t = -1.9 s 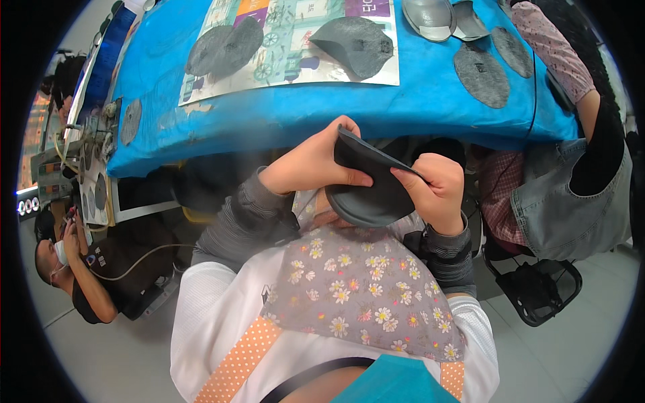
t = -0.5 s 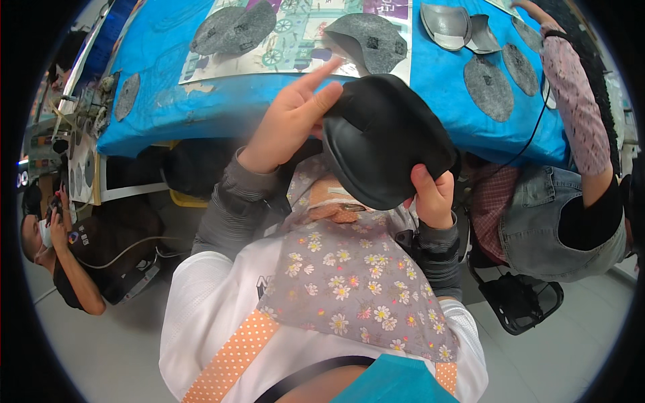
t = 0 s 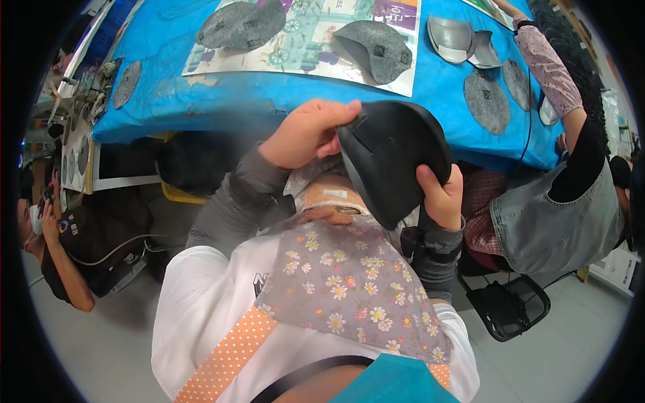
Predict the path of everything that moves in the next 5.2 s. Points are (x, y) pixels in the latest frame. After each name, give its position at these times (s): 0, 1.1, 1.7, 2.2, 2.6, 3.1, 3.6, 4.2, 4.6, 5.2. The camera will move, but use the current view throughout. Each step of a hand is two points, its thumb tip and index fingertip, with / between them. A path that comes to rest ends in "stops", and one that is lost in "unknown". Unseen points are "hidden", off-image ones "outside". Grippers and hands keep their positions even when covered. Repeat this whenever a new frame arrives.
black molded pad: (393, 159) (424, 100) (416, 99) (386, 118) (371, 157) (371, 169) (369, 185) (373, 179) (357, 164) (326, 124)
left hand: (354, 94)/(347, 137) (396, 132)/(386, 148) (388, 126)/(374, 156) (358, 135)/(358, 142) (340, 174)/(340, 183) (348, 155)/(350, 157) (337, 156)/(344, 164) (334, 162)/(347, 164) (318, 150)/(332, 158) (308, 151)/(309, 159)
right hand: (415, 165)/(412, 170) (415, 122)/(391, 123) (403, 132)/(379, 141) (430, 128)/(418, 125) (402, 132)/(393, 128) (383, 149)/(394, 141) (387, 161)/(387, 131) (409, 152)/(406, 128) (394, 157)/(384, 151) (352, 125)/(346, 143)

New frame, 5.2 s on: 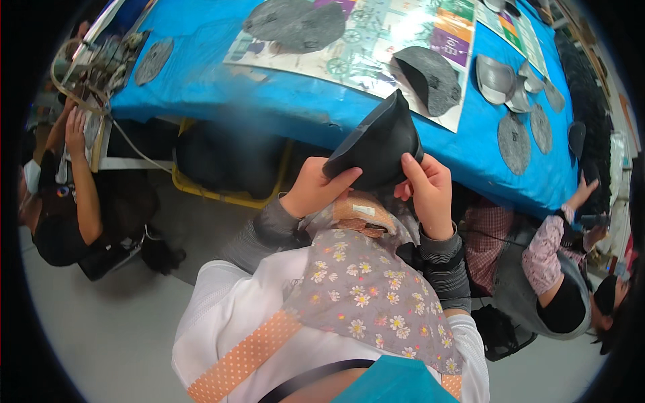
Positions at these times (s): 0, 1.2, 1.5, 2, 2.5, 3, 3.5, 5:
black molded pad: (378, 146) (209, 139) hidden hidden hidden hidden hidden hidden
gray oval fabric piece: (429, 80) (429, 80) (429, 80) (429, 80) (429, 80) (433, 81) (425, 126) (176, 61)
left hand: (356, 169)/(353, 177) (218, 143)/(235, 149) (229, 148)/(241, 150) (254, 136)/(230, 129) (227, 114)/(216, 111) (403, 74)/(409, 70) (400, 97)/(409, 89) (187, 74)/(179, 72)
right hand: (406, 153)/(395, 168) (379, 198)/(381, 198) (377, 202)/(379, 200) (379, 203)/(381, 200) (444, 150)/(443, 153) (441, 118)/(448, 113) (435, 144)/(447, 128) (456, 158)/(457, 150)

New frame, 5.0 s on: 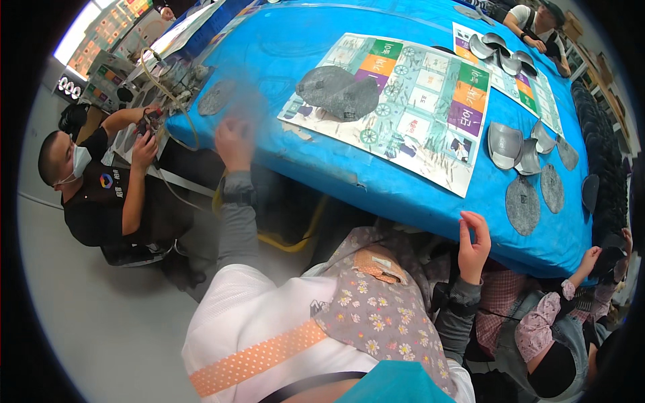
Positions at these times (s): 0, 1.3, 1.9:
gray oval fabric piece: (240, 106) (248, 121) (248, 121)
curled gray fabric piece: (338, 93) (328, 69) (362, 68)
colorful laminated poster: (395, 101) (404, 84) (427, 78)
left hand: (246, 118)/(240, 115) (299, 61)/(301, 58) (386, 110)/(394, 103)
right hand: (463, 220)/(465, 213) (471, 172)/(472, 160) (482, 188)/(487, 170)

